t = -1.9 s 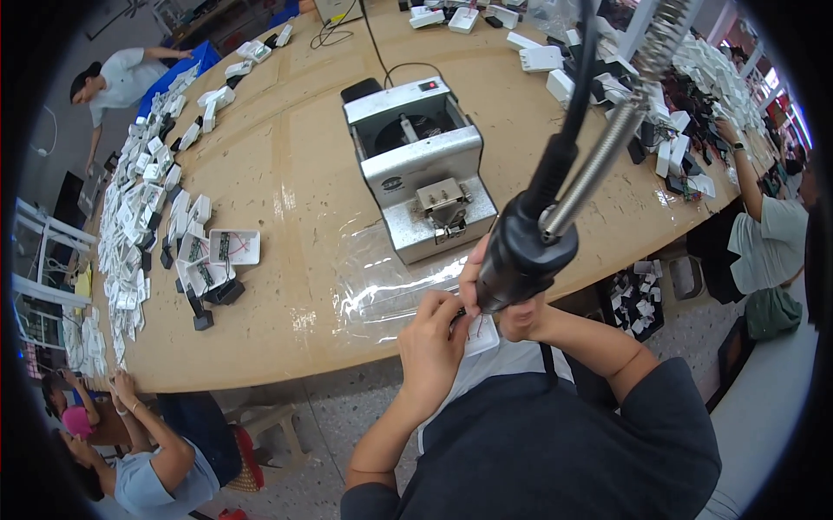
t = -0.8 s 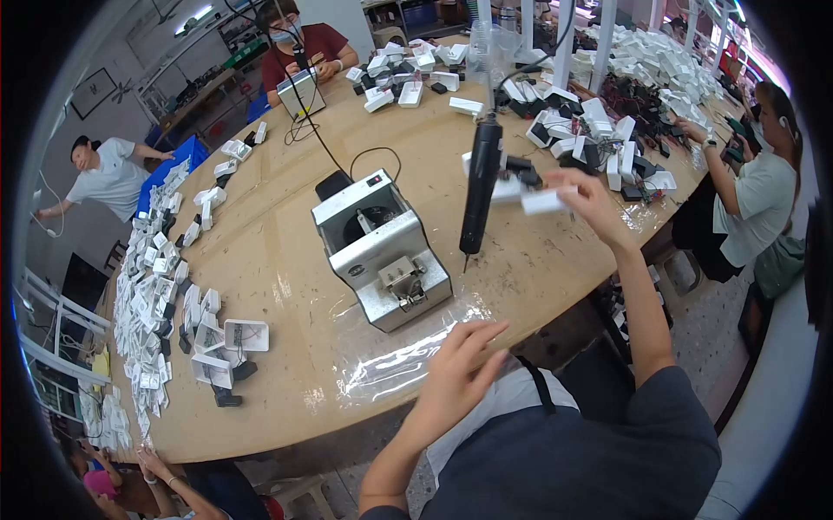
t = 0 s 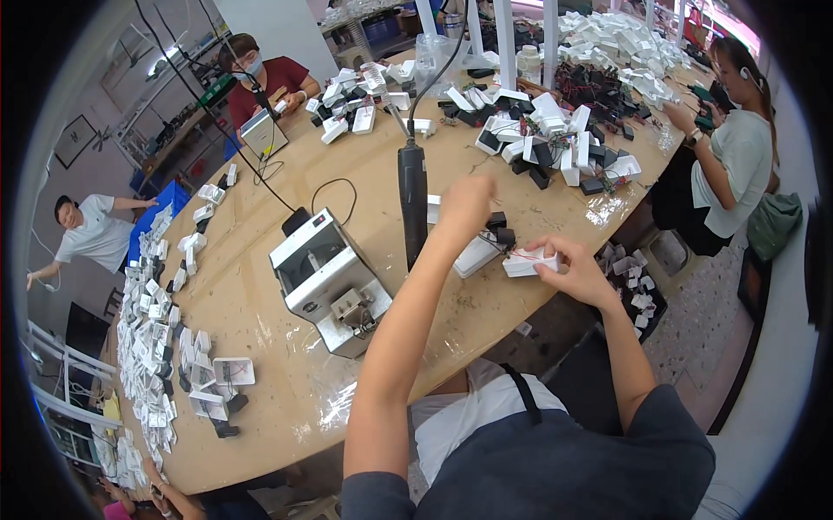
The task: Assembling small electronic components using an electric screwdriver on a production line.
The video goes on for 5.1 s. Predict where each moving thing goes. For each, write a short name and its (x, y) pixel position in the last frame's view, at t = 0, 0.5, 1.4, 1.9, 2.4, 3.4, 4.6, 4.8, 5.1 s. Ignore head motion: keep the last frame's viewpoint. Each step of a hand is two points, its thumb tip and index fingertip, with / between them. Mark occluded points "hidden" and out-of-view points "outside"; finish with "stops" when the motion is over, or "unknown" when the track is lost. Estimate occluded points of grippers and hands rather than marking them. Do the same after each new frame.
black electric screwdriver: (413, 204) (413, 204) (413, 204) (413, 204) (413, 204) (413, 204) (322, 240) (323, 242) (331, 236)
white plastic case with wired circuit board: (531, 261) (514, 204) (566, 147) (584, 181) (430, 410) (404, 389) (418, 387) stops
white plastic case with wired circuit board: (476, 253) (476, 253) (476, 253) (459, 229) stops
white plastic case with wired circuit board: (433, 208) hidden hidden (473, 200) (458, 205) stops
left hand: (493, 199)/(489, 193) (494, 168)/(488, 174) (481, 176)/(483, 169) (497, 222)/(495, 202) (376, 384)/(384, 382) (405, 387)/(393, 377) (422, 381)/(408, 378) stops
right hand: (541, 272)/(555, 265) (529, 212)/(543, 206) (580, 138)/(555, 137) (582, 139)/(569, 163) (449, 415)/(452, 402) (428, 421)/(405, 370) (336, 266)/(318, 247) (338, 265)/(320, 248) (350, 252)/(323, 242)

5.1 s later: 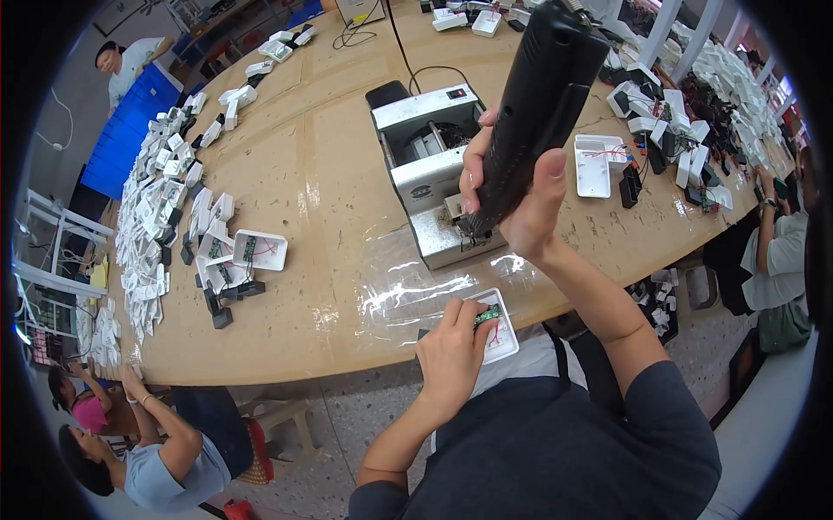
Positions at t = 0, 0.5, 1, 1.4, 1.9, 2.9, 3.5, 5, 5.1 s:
black electric screwdriver: (535, 114) (531, 39) (567, 109) (550, 70) (483, 69) (538, 82) (538, 105) (569, 252) (569, 252)
right hand: (571, 147)/(477, 119) (598, 50)/(492, 16) (595, 183)/(488, 123) (575, 45)/(522, 63) (479, 62)/(469, 67) (539, 84)/(502, 95) (556, 144)/(462, 128) (586, 303)/(506, 254) (585, 303)/(506, 255)

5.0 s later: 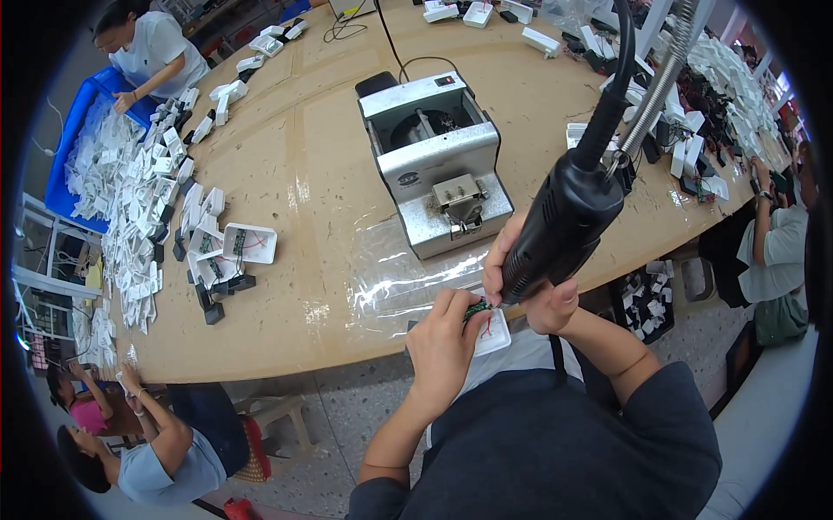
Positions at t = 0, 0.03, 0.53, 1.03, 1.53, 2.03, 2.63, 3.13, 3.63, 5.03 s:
black electric screwdriver: (557, 230) (557, 230) (538, 264) (612, 248) (683, 183) (661, 173) stops
white plastic case with wired circuit board: (489, 329) (490, 329) (492, 333) (466, 325) (242, 275) stops
white plastic case with wired circuit board: (590, 165) (590, 165) (590, 165) (590, 165) (590, 165) (590, 165) (575, 259) (567, 211) (511, 302) (497, 313)
white plastic case with wired circuit board: (578, 135) (578, 135) (578, 135) (578, 135) (578, 135) (571, 143) (525, 74) stops
left hand: (486, 311)/(473, 304) (486, 311)/(473, 303) (483, 314)/(474, 304) (455, 318)/(446, 308) (465, 266)/(468, 242) (579, 176)/(570, 171) (554, 246)/(543, 230) (538, 159)/(520, 155) (475, 301)/(474, 275) (480, 306)/(476, 289)
right hand: (579, 290)/(497, 241) (578, 290)/(497, 242) (534, 326)/(483, 276) (622, 292)/(538, 239) (682, 177)/(662, 181) (638, 207)/(661, 187) (571, 301)/(573, 285) (574, 225)/(577, 205) (511, 342)/(507, 327) (504, 342)/(513, 281)

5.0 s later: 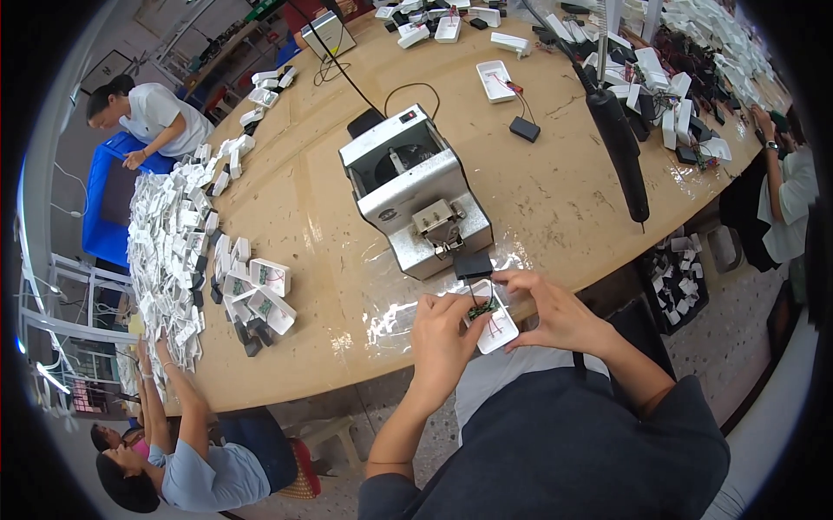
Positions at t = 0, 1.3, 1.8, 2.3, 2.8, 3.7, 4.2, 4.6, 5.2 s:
black electric screwdriver: (620, 153) (399, 144) (397, 158) (402, 154) (369, 166) (519, 250) (484, 258) (592, 201) (556, 92)
white plastic case with wired circuit board: (492, 321) (498, 316) (494, 318) (493, 319) (494, 319) (494, 322) (498, 326) (436, 354) (271, 301)
left hand: (483, 316)/(477, 300) (491, 315)/(486, 298) (488, 319)/(481, 301) (488, 318)/(479, 302) (486, 315)/(477, 302) (482, 314)/(475, 302) (484, 313)/(476, 302) (423, 344)/(412, 332) (410, 302)/(408, 282)
right hand: (509, 347)/(506, 288) (427, 148)/(398, 137) (414, 180)/(395, 146) (418, 164)/(396, 144) (410, 182)/(385, 137) (560, 300)/(492, 228) (514, 305)/(469, 240) (623, 215)/(554, 178) (476, 94)/(486, 84)

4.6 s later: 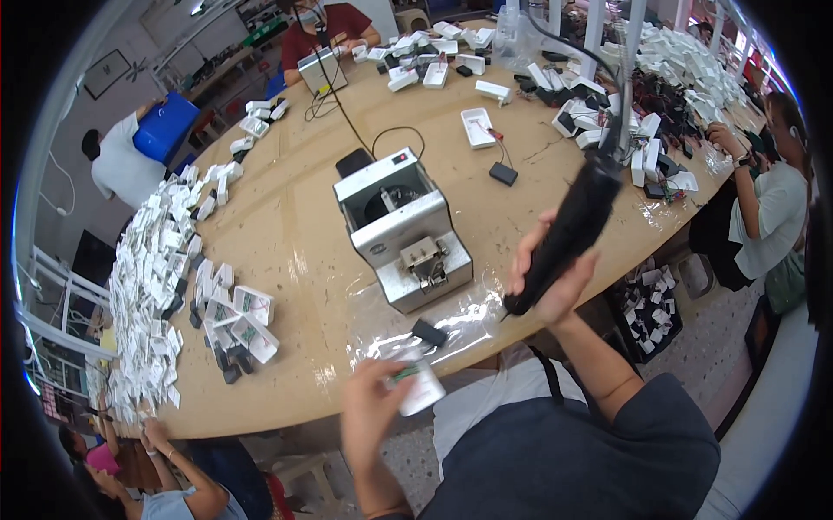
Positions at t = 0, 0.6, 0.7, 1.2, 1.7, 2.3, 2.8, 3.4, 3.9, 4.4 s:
black electric screwdriver: (568, 234) (538, 139) (538, 139) (538, 139) (538, 139) (538, 139) (538, 139) (502, 150) (447, 157) (397, 188)
white plastic case with wired circuit board: (416, 386) (254, 328) stops
white plastic case with wired circuit board: (479, 127) (473, 121) (481, 118) (480, 253) (472, 350) (458, 355) (462, 352) stops
left hand: (404, 376)/(394, 364) (394, 334)/(393, 314) (458, 351)/(459, 333) (444, 310)/(372, 267) (426, 392)/(420, 359) (442, 345)/(438, 330) (456, 348)/(452, 335) (463, 353)/(458, 339) stops
right hand: (596, 247)/(532, 217) (458, 138)/(468, 128) (470, 133)/(479, 125) (521, 246)/(506, 238) (499, 376)/(487, 340) (479, 381)/(457, 343) (520, 265)/(542, 217) (515, 140)/(502, 159) (510, 158)/(419, 174) (447, 219)/(400, 213)

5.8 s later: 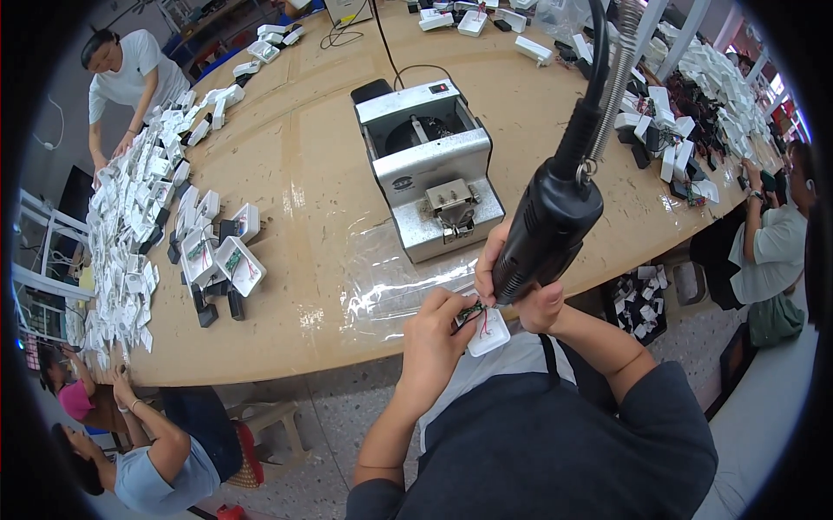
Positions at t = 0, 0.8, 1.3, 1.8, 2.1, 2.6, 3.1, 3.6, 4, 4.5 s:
black electric screwdriver: (543, 234) (549, 257) (562, 128) stops
white plastic case with wired circuit board: (485, 330) (481, 330) (194, 217) (224, 201) stops
white plastic case with wired circuit board: (532, 49) (532, 49) (532, 49) (554, 63) (635, 135) (550, 361) (468, 322) (475, 319) (477, 317) (477, 311)
left hand: (476, 319)/(470, 302) (472, 322)/(469, 303) (226, 259)/(208, 231) (481, 389)/(496, 363) (533, 319)/(544, 290) (490, 313)/(493, 248) (445, 332)/(449, 278) (459, 327)/(455, 300) (478, 312)/(462, 296) (472, 310)/(466, 300)
right hand: (562, 296)/(486, 253) (568, 305)/(487, 271) (566, 101)/(559, 103) (544, 69)/(551, 69) (643, 126)/(641, 136) (549, 368)/(562, 345) (472, 349)/(463, 327) (478, 352)/(465, 311) (479, 351)/(479, 297) (554, 227)/(578, 184)

